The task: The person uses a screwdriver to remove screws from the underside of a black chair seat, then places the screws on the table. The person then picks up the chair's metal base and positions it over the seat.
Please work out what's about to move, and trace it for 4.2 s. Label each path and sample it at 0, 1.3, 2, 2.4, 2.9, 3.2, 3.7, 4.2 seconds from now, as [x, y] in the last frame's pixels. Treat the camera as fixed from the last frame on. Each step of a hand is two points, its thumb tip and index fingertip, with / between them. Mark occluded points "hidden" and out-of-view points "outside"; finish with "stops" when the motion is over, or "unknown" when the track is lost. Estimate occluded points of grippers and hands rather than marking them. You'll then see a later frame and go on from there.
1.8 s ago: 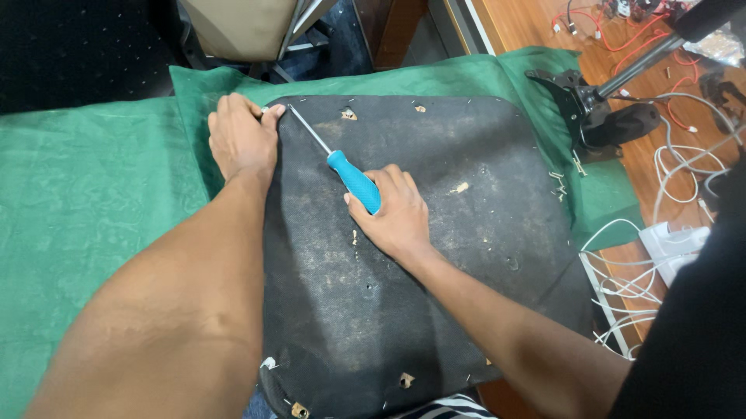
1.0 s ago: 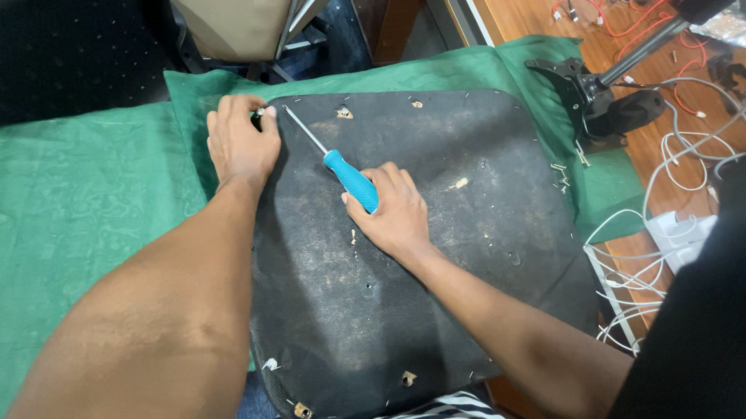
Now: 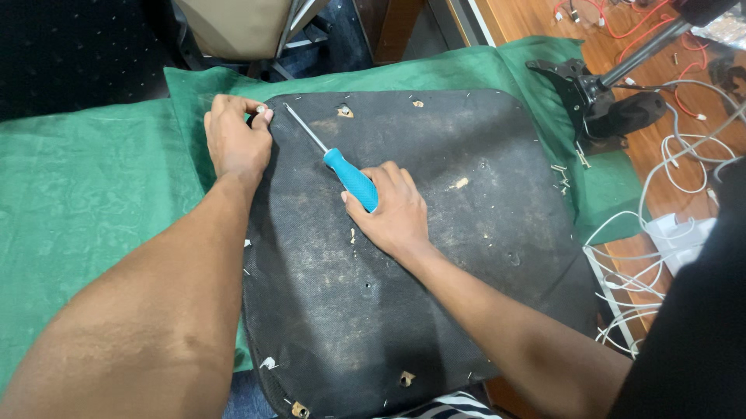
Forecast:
teal-handled screwdriver: [336, 161] [333, 160] [333, 160] [333, 160] [333, 160] [332, 159] [334, 160] [323, 170]
small metal screw: [261, 108] [260, 109] [262, 106] [261, 107] [261, 107] [258, 104] [250, 102] [376, 103]
left hand: [270, 111]/[261, 111] [275, 113]/[262, 112] [281, 115]/[257, 116] [280, 116]/[259, 112] [274, 112]/[265, 108] [276, 111]/[257, 109] [273, 105]/[251, 113] [370, 116]/[373, 106]
right hand: [345, 197]/[361, 181] [346, 197]/[361, 182] [345, 196]/[360, 183] [345, 196]/[359, 181] [344, 196]/[359, 181] [345, 195]/[358, 182] [345, 196]/[359, 182] [414, 157]/[421, 135]

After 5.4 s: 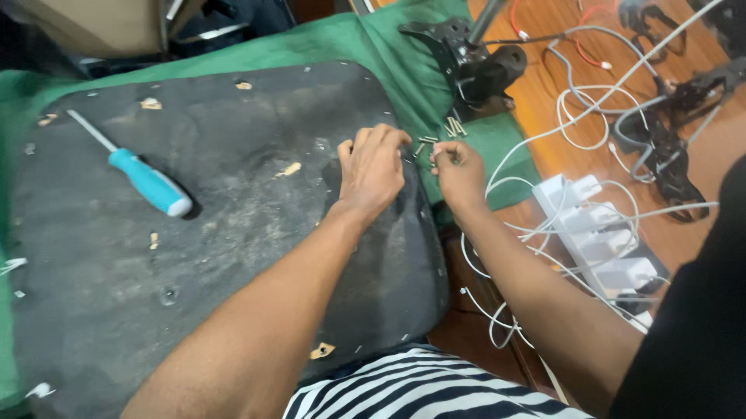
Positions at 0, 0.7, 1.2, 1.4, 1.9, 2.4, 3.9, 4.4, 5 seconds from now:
teal-handled screwdriver: [129, 164] [102, 170] [123, 163] [142, 148] [136, 73] [109, 14] [76, 20] [59, 26] [50, 41]
small metal screw: [150, 102] [150, 102] [150, 102] [150, 102] [150, 102] [150, 102] [149, 89] [150, 93] [79, 100]
left hand: [394, 156]/[406, 146] [178, 185]/[142, 158] [195, 155]/[169, 149] [187, 129]/[213, 144] [199, 97]/[200, 91] [199, 100]/[197, 94] [197, 98]/[194, 93] [196, 101]/[194, 96] [159, 171]/[144, 143]
right hand: [437, 150]/[433, 150] [238, 180]/[245, 168] [178, 215]/[159, 172] [177, 160]/[192, 116] [179, 56]/outside outside outside [99, 3]/outside [94, 7]/outside

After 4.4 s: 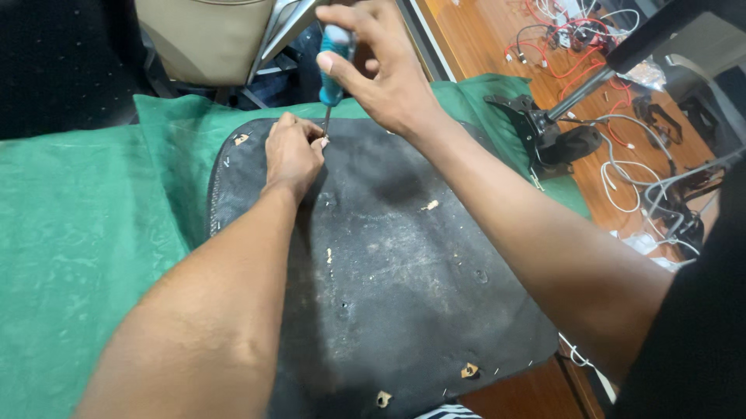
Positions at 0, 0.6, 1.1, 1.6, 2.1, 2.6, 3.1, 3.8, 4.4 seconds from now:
teal-handled screwdriver: [331, 87] [345, 100] [356, 103] [356, 100] [354, 105] [358, 104] [366, 110] [356, 107] [361, 102]
small metal screw: [324, 137] [336, 147] [346, 151] [341, 144] stops
left hand: [323, 141]/[322, 135] [302, 209]/[284, 180] [298, 222]/[281, 191] [296, 219]/[280, 190] stops
right hand: [336, 63]/[331, 18] [347, 69]/[340, 21] [355, 66]/[353, 19] [352, 67]/[352, 22] [358, 71]/[352, 14] [369, 70]/[369, 27] [370, 87]/[382, 30] [366, 81]/[363, 38] [364, 79]/[373, 22]

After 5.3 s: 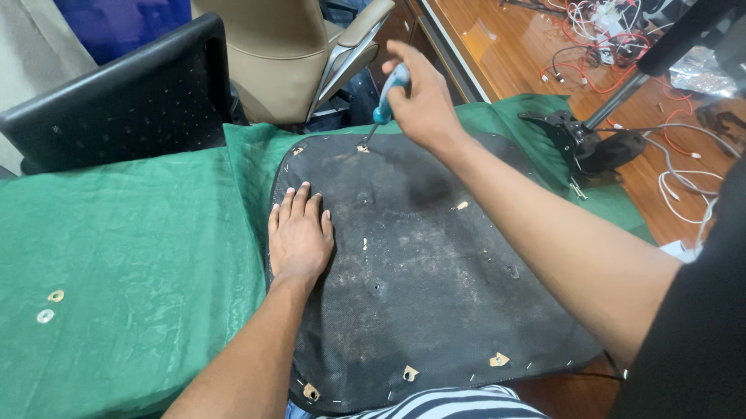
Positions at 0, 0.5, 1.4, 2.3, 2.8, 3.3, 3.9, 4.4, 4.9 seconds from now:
teal-handled screwdriver: [384, 111] [377, 113] [379, 89] [391, 95] [384, 104] stops
left hand: [326, 213]/[315, 193] [327, 213]/[316, 193] [380, 93]/[372, 60] [403, 111]/[387, 83] [363, 191]/[345, 161] [356, 200]/[340, 170] stops
right hand: [390, 85]/[384, 46] [374, 93]/[376, 68] [374, 85]/[368, 48] [382, 86]/[384, 62] [383, 77]/[383, 53] [380, 80]/[379, 45] [387, 77]/[381, 45] [381, 92]/[380, 52] [386, 78]/[387, 50]

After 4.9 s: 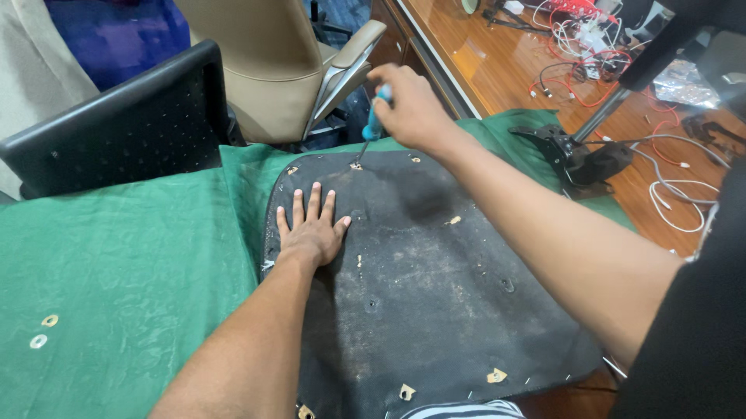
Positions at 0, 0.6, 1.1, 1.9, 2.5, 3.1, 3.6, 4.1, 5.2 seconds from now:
right hand: [374, 102]/[373, 74] [374, 112]/[381, 74] [377, 106]/[371, 69] [381, 101]/[384, 65] [379, 106]/[375, 77] [375, 107]/[372, 70] [395, 99]/[402, 61] [374, 101]/[375, 79] [377, 107]/[384, 69]

